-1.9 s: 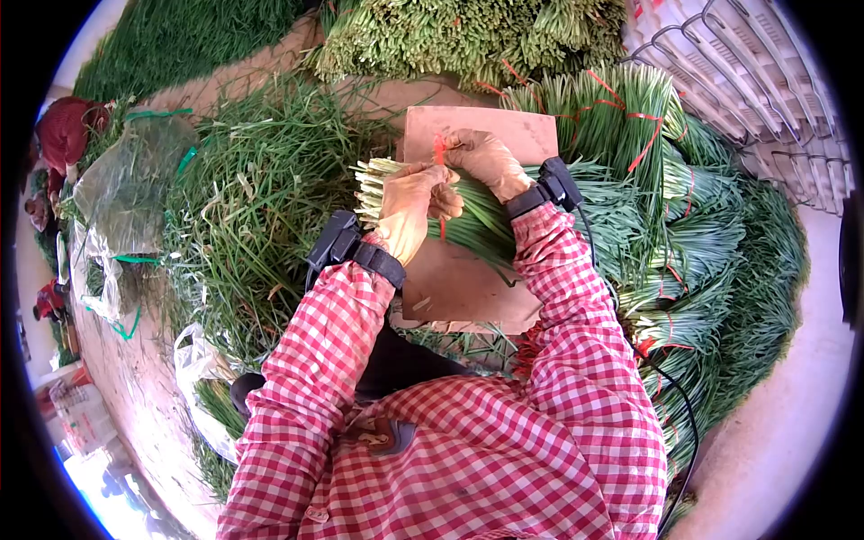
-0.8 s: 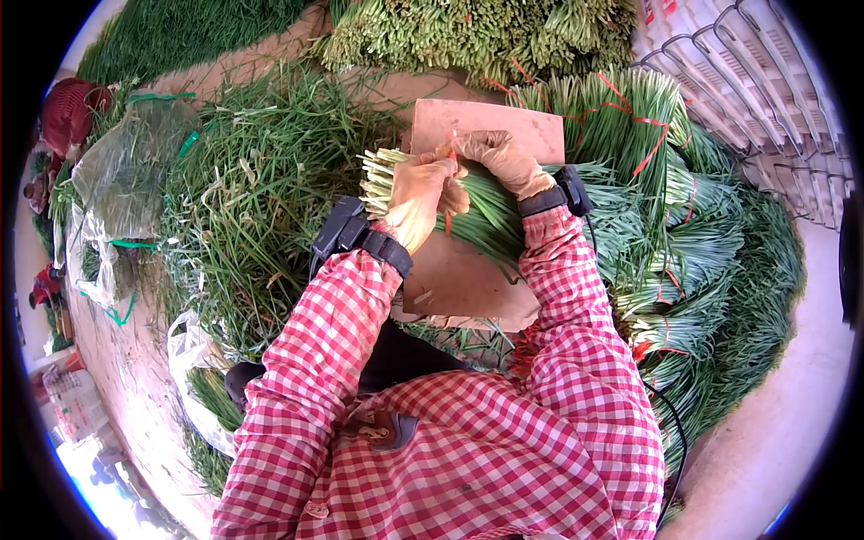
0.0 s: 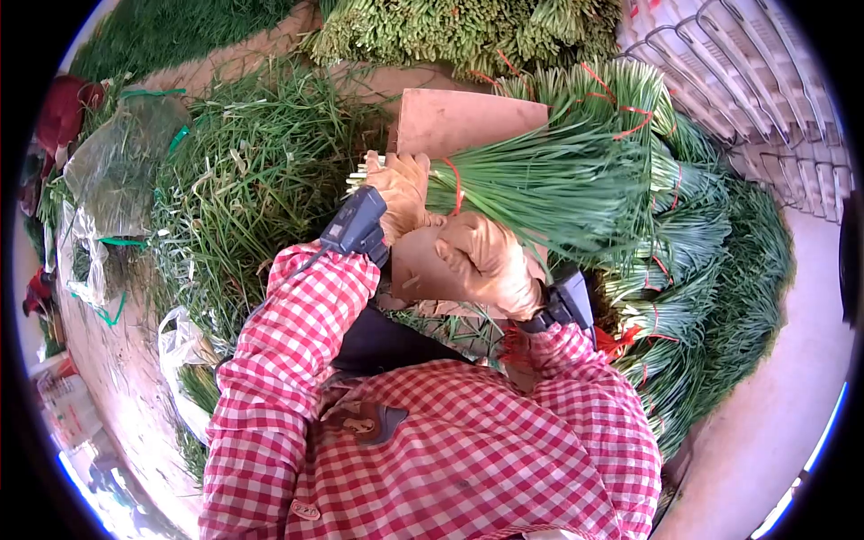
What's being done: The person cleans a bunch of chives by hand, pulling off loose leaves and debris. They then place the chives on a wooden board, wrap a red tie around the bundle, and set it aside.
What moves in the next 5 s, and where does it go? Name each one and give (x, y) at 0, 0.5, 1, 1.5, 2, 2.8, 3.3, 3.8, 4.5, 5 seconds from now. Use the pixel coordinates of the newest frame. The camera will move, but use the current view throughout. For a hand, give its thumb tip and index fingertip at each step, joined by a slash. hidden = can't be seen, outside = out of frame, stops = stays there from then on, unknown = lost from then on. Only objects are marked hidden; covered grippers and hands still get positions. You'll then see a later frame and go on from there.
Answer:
bundle of green chives: (513, 186) (493, 180) (486, 152) (517, 127) (522, 107) (492, 165) (472, 183) (500, 162) (513, 184) (456, 272)
red tie: (455, 182) (428, 173) (418, 186) (394, 153) (404, 155) (440, 203) (423, 205) (427, 199) (453, 239) (362, 282)
left hand: (441, 219)/(414, 162) (425, 162)/(423, 144) (402, 161)/(396, 160) (405, 137)/(417, 135) (401, 154)/(406, 134) (419, 184)/(420, 162) (385, 181)/(396, 136) (450, 247)/(424, 191) (434, 219)/(419, 190) (332, 270)/(369, 209)
right hand: (441, 250)/(444, 236) (450, 183)/(447, 172) (398, 237)/(409, 204) (492, 205)/(473, 187) (464, 199)/(449, 187) (405, 261)/(410, 249) (438, 214)/(434, 197) (409, 190)/(403, 198) (476, 339)/(480, 298) (515, 303)/(537, 243)

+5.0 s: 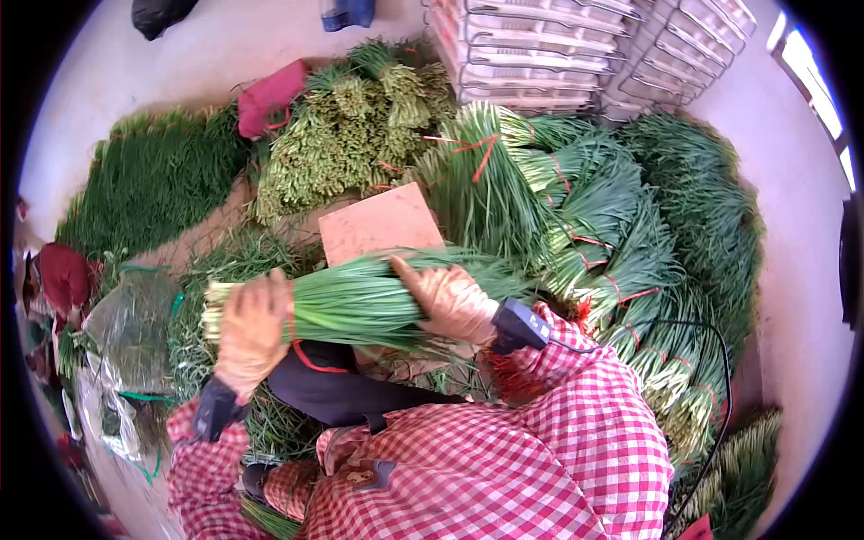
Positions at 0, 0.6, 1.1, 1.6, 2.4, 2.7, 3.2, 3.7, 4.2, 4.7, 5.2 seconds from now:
bundle of green chives: (354, 302) (354, 372) (343, 335) (268, 254) (284, 250) (281, 276) (271, 274) (326, 233) (269, 311) (174, 379) (170, 438)
red tie: (293, 324) (303, 372) (308, 323) (279, 323) (335, 305) (360, 339) (353, 341) (353, 291) (322, 358) (253, 435) (237, 494)
left hand: (279, 329)/(275, 270) (289, 370)/(295, 320) (255, 317)/(284, 281) (367, 312)/(389, 263) (288, 300)/(309, 282) (256, 292)/(264, 272) (258, 287)/(260, 269) (240, 345)/(281, 354) (223, 328)/(237, 306) (170, 417)/(166, 393) (185, 468)/(182, 458)
right hand: (427, 318)/(405, 262) (423, 419)/(364, 376) (402, 380)/(382, 348) (409, 237)/(349, 284) (356, 348)/(333, 288) (388, 368)/(363, 313) (381, 371)/(351, 300) (403, 298)/(361, 299) (315, 313)/(307, 291) (186, 410)/(181, 394) (196, 385)/(211, 390)

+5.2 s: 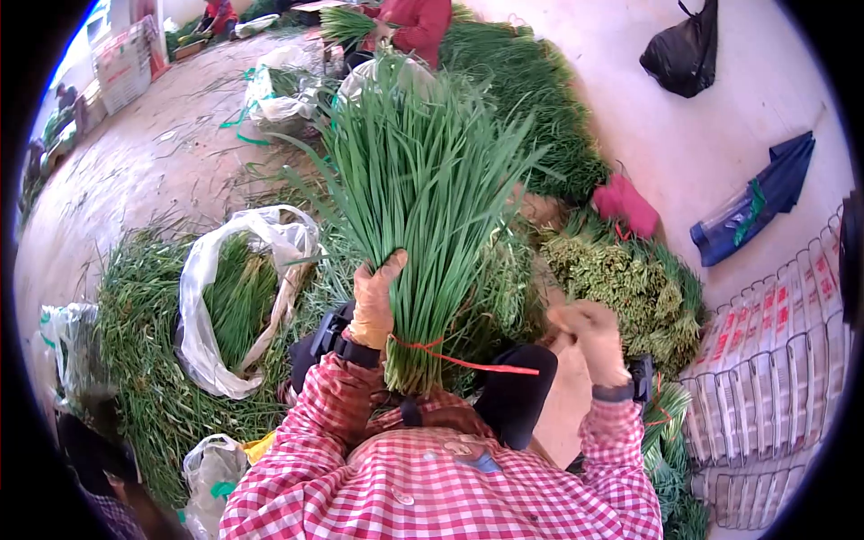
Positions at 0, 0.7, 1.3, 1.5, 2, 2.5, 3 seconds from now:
bundle of green chives: (419, 229) (487, 288) (729, 246) (716, 262) (718, 282) (720, 309) (720, 345)
red tie: (419, 347) (562, 315) hidden hidden hidden hidden (724, 325)
left hand: (399, 257)/(399, 247) (412, 253)/(432, 258) (511, 267)/(511, 290) (491, 270)/(493, 292) (561, 283)/(558, 301) (604, 419)/(588, 433) (606, 417)/(590, 427)
right hand: (568, 311)/(560, 324) (526, 373)/(512, 346) (743, 242)/(744, 243) (701, 293)/(708, 291) (709, 362)/(710, 363) (557, 499)/(565, 492) (567, 487)/(559, 486)

